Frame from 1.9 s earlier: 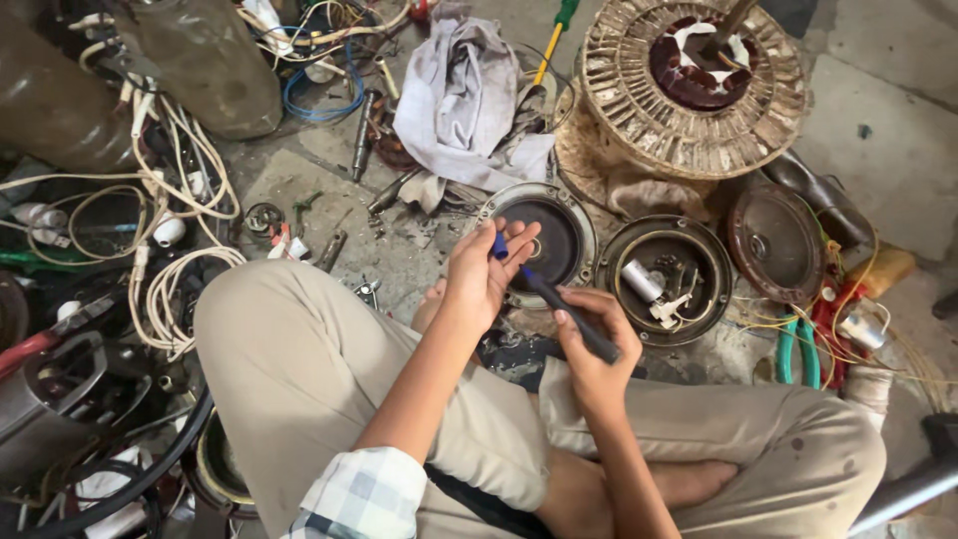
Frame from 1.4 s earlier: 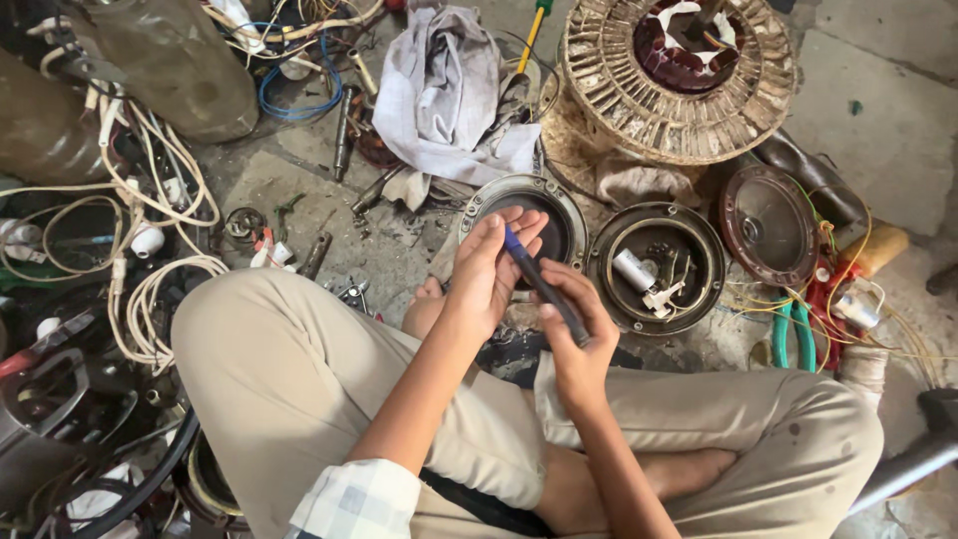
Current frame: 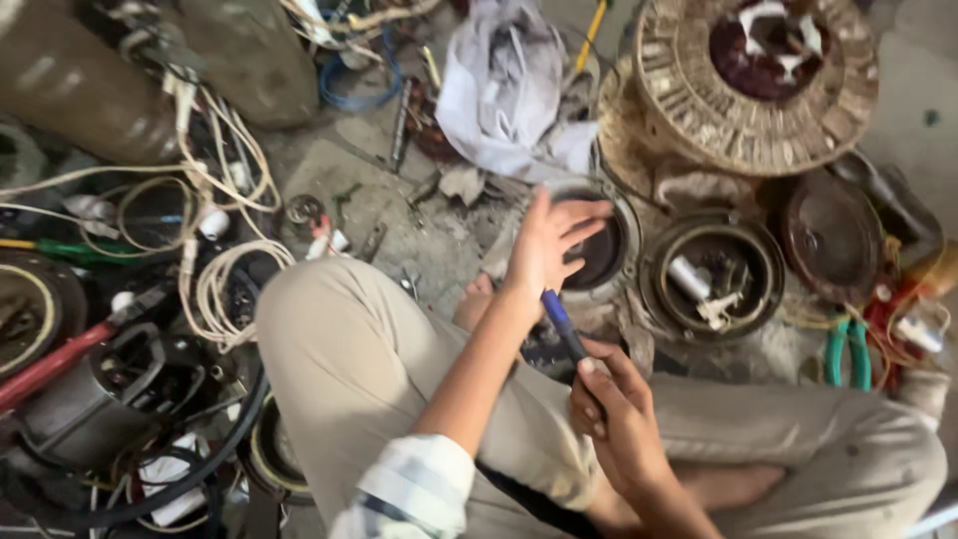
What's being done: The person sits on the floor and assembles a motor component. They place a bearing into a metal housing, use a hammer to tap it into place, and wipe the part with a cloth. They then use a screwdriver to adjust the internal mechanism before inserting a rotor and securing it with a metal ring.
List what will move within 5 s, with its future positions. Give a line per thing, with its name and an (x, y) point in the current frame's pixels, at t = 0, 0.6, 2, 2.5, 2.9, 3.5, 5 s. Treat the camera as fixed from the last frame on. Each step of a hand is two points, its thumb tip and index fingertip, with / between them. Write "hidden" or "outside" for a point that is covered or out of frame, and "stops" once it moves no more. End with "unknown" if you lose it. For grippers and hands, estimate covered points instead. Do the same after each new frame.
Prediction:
dark marker pen with blue tip: (575, 347) (425, 265) stops
blue marker cap: (555, 310) (385, 257) stops
copper-wound stator with shaft: (768, 48) (768, 48) (768, 48) (770, 52) (807, 18) (654, 363) (623, 324)
left hand: (538, 192)/(595, 213) (497, 202)/(505, 203) (639, 317)/(648, 307) (457, 154)/(467, 160) (462, 138)/(470, 139) (608, 290)/(671, 301) (624, 269)/(623, 251)
right hand: (581, 364)/(576, 339) (649, 375)/(669, 344) (634, 388)/(641, 367) outside outside (680, 342)/(691, 317) (712, 343)/(627, 291)

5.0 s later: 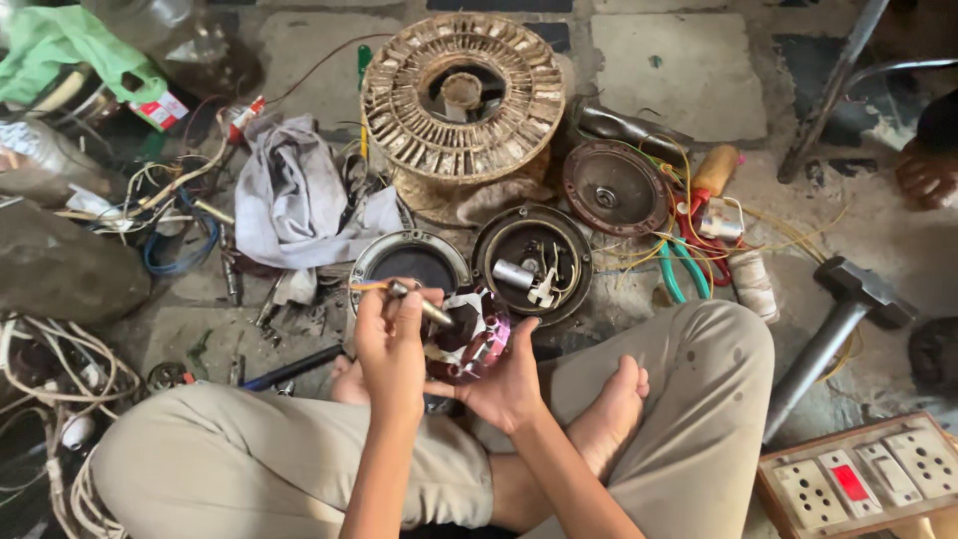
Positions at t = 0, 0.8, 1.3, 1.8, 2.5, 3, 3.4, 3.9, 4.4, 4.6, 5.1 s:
round cream motor housing with silver rim: (409, 279) (418, 282) (420, 279) (429, 284) (420, 293) (417, 293) (423, 290) (439, 297) (461, 295) (473, 288) (471, 307)
copper-wound stator with shaft: (465, 334) (488, 323) (471, 326) (463, 325) (447, 338) (450, 332) (459, 330) (423, 319) (416, 306) (421, 296) (444, 317)
left hand: (416, 295)/(413, 280) (373, 280)/(346, 270) (381, 269)/(361, 262) (405, 272)/(393, 261) (404, 279)/(398, 261) (384, 285)/(385, 269) (386, 292)/(390, 269) (401, 297)/(405, 276) (383, 287)/(414, 276) (386, 277)/(411, 265) (445, 317)/(406, 285)
right hand: (537, 314)/(449, 307) (481, 329)/(527, 281) (459, 337)/(516, 287) (443, 342)/(506, 287) (431, 367)/(492, 295) (433, 371)/(485, 294) (441, 359)/(505, 287) (431, 352)/(483, 270) (486, 285)/(511, 228) (505, 293)/(527, 249) (494, 318)/(524, 282)

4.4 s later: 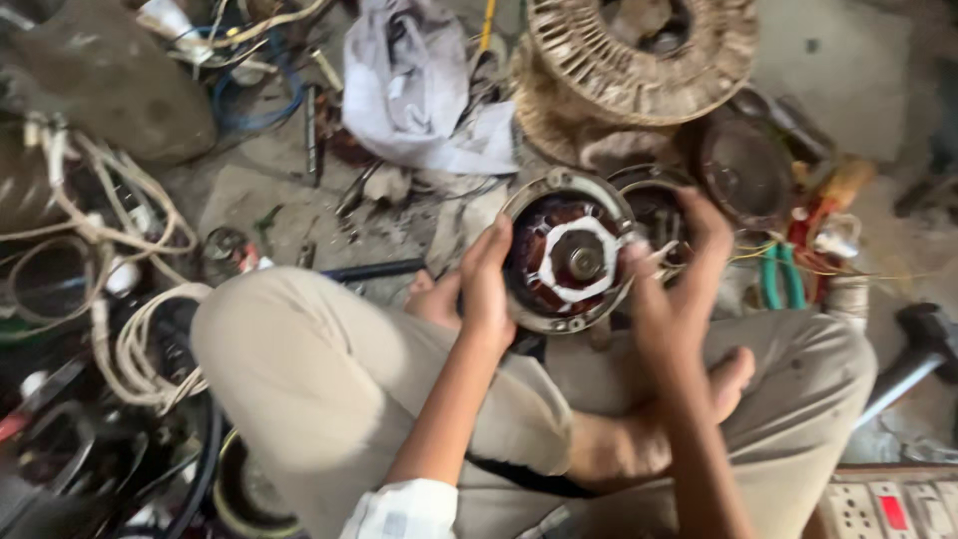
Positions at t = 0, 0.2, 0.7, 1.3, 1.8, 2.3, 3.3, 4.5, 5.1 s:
round cream motor housing with silver rim: (566, 252) (582, 248) (574, 266) (641, 278) (880, 315) (870, 309) hidden (844, 384) (833, 404)
copper-wound stator with shaft: (573, 258) (585, 248) (575, 280) (670, 294) (901, 325) (891, 316) hidden (847, 404) (855, 430)
dark round motor cover: (659, 220) (659, 220) (659, 220) (659, 220) (653, 256) (702, 282) hidden (729, 284) (729, 284)
silver capacitor with white connector: hidden hidden hidden hidden (626, 257) (689, 294) hidden (704, 304) (704, 304)
long dark steel pipe: (781, 120) (781, 120) (781, 120) (781, 120) (781, 120) (781, 120) (781, 120) (794, 147) (768, 111)
left hand: (497, 221)/(522, 218) (506, 211)/(523, 205) (558, 272)/(520, 226) (584, 241)/(587, 226) (624, 240)/(580, 246) (688, 276)/(649, 248) (447, 411)/(420, 379) (823, 153)/(846, 141) (841, 146)/(865, 119)
right hand: (632, 253)/(687, 198) (629, 264)/(659, 223) (597, 285)/(634, 256) (727, 288)/(700, 260) outside (949, 358)/(946, 310) (682, 268)/(659, 235) (921, 439)/(925, 418) (907, 439)/(911, 416)

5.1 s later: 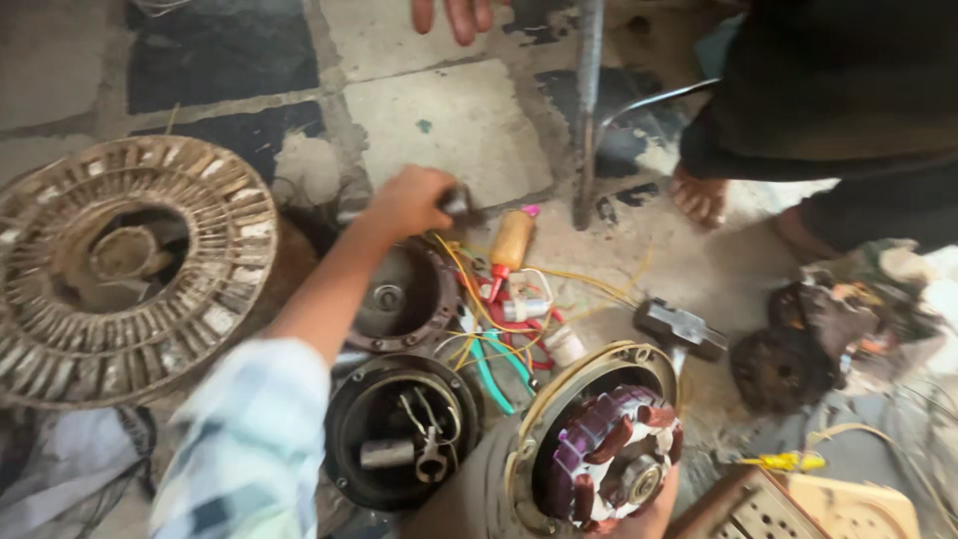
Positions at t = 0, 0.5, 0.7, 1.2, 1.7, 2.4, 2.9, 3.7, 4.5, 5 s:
round cream motor housing with silver rim: (591, 446) (550, 437) (511, 451) (565, 463) (540, 449) (489, 455) (515, 441) (415, 483) (231, 488) (278, 480)
copper-wound stator with shaft: (620, 461) (616, 427) (563, 444) (477, 485) (455, 472) (539, 439) (504, 447) (445, 460) (234, 465) (285, 458)
long dark steel pipe: (412, 205) (275, 453) (242, 471) (260, 455) (280, 493) (231, 499) (349, 487) (406, 474) hidden hidden
left hand: (448, 223)/(452, 192) outside/(260, 470) outside/(230, 503) outside/(270, 499) outside outside outside outside/(316, 537) (289, 520)/(256, 487) (306, 518)/(289, 488)
right hand: (655, 445)/(653, 412) (594, 431)/(558, 391) (528, 436)/(470, 421) (520, 451)/(484, 453) (515, 437)/(472, 442) (514, 435)/(458, 426) (500, 436)/(452, 430) (482, 420)/(458, 422) (248, 474)/(246, 452) (322, 482)/(338, 440)

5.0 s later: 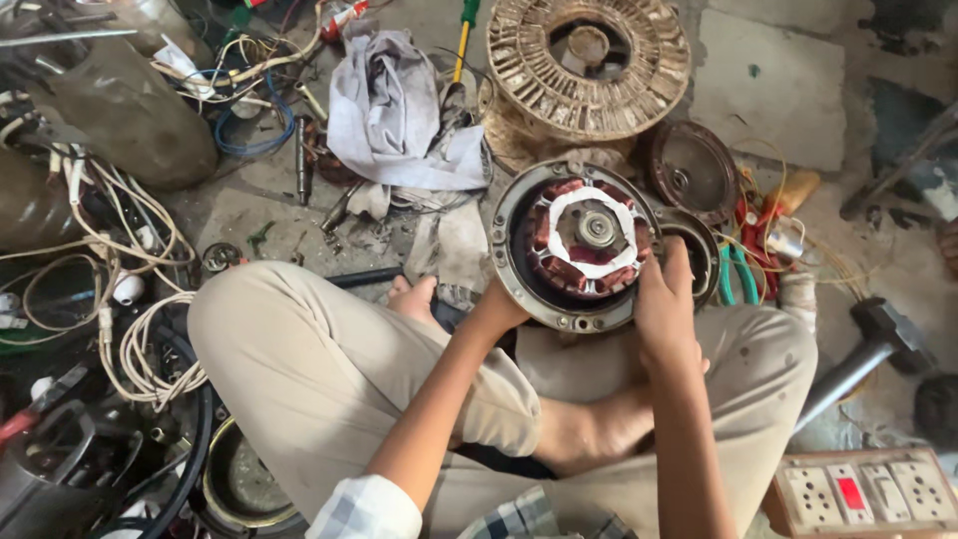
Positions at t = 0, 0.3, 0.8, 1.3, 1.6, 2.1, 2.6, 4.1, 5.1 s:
round cream motor housing with silver rim: (573, 246) (563, 225) (571, 200) (565, 212) (574, 215) (584, 223) (587, 229) (586, 224) (561, 244)
copper-wound stator with shaft: (588, 234) (580, 209) (587, 191) (577, 202) (587, 207) (585, 212) (586, 216) (591, 213) (568, 236)
steel sledge hammer: (859, 362) (859, 362) (859, 362) (859, 362) (859, 362) (859, 362) (859, 362) (913, 402) (686, 321)
left hand: (552, 287)/(552, 261) (555, 270)/(558, 244) (557, 244)/(556, 212) (535, 248)/(541, 223) (560, 207)/(514, 118) (585, 277)/(552, 146) (580, 277)/(557, 148) (581, 291)/(549, 144) (492, 183)/(484, 170)
right hand: (648, 252)/(653, 237) (643, 225)/(654, 204) (642, 209)/(638, 201) (644, 210)/(634, 217) (659, 202)/(635, 204) (753, 419)/(741, 395) (716, 403)/(714, 384) (891, 381)/(881, 386) (637, 251)/(637, 284)

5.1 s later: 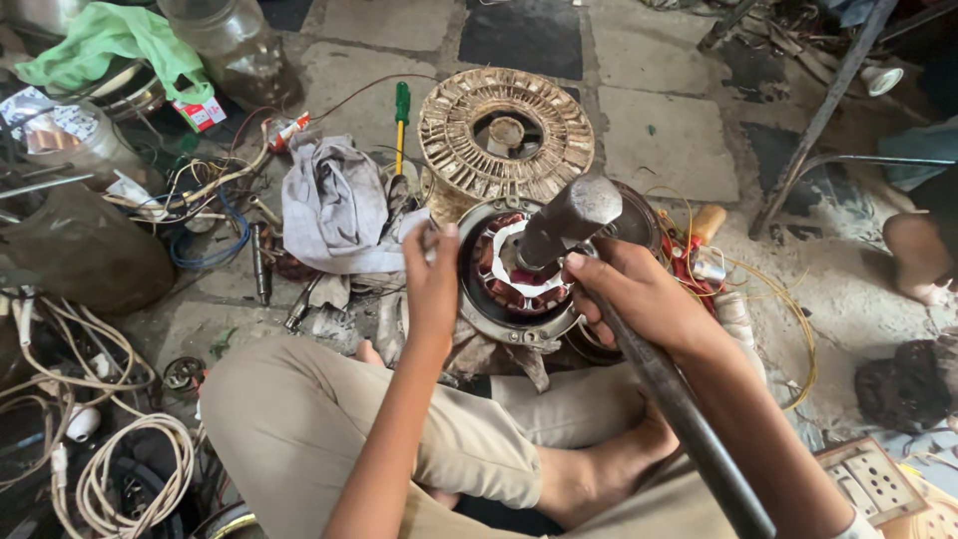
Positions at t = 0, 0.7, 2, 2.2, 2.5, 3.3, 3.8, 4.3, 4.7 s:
silver capacitor with white connector: (608, 309) (608, 309) (608, 309) (608, 309) (608, 309) (608, 309) (610, 304) (613, 299) (621, 289)
steel sledge hammer: (617, 307) (627, 326) (702, 275) (639, 328) (716, 293) (833, 406) (797, 345) stops
left hand: (454, 232)/(446, 223) (460, 237)/(464, 256) (473, 238)/(475, 265) (476, 237)/(474, 258) (486, 237)/(475, 248) (478, 248)/(480, 247) (472, 243)/(476, 242) (467, 238)/(472, 240) (467, 236)/(472, 237)
right hand: (573, 263)/(579, 290) (557, 251)/(573, 248) (653, 253)/(664, 288) (572, 275)/(591, 288) (677, 244)/(675, 262) (840, 376)/(838, 389) (602, 310)/(610, 300) (584, 333)/(594, 310) (603, 312)/(608, 310)

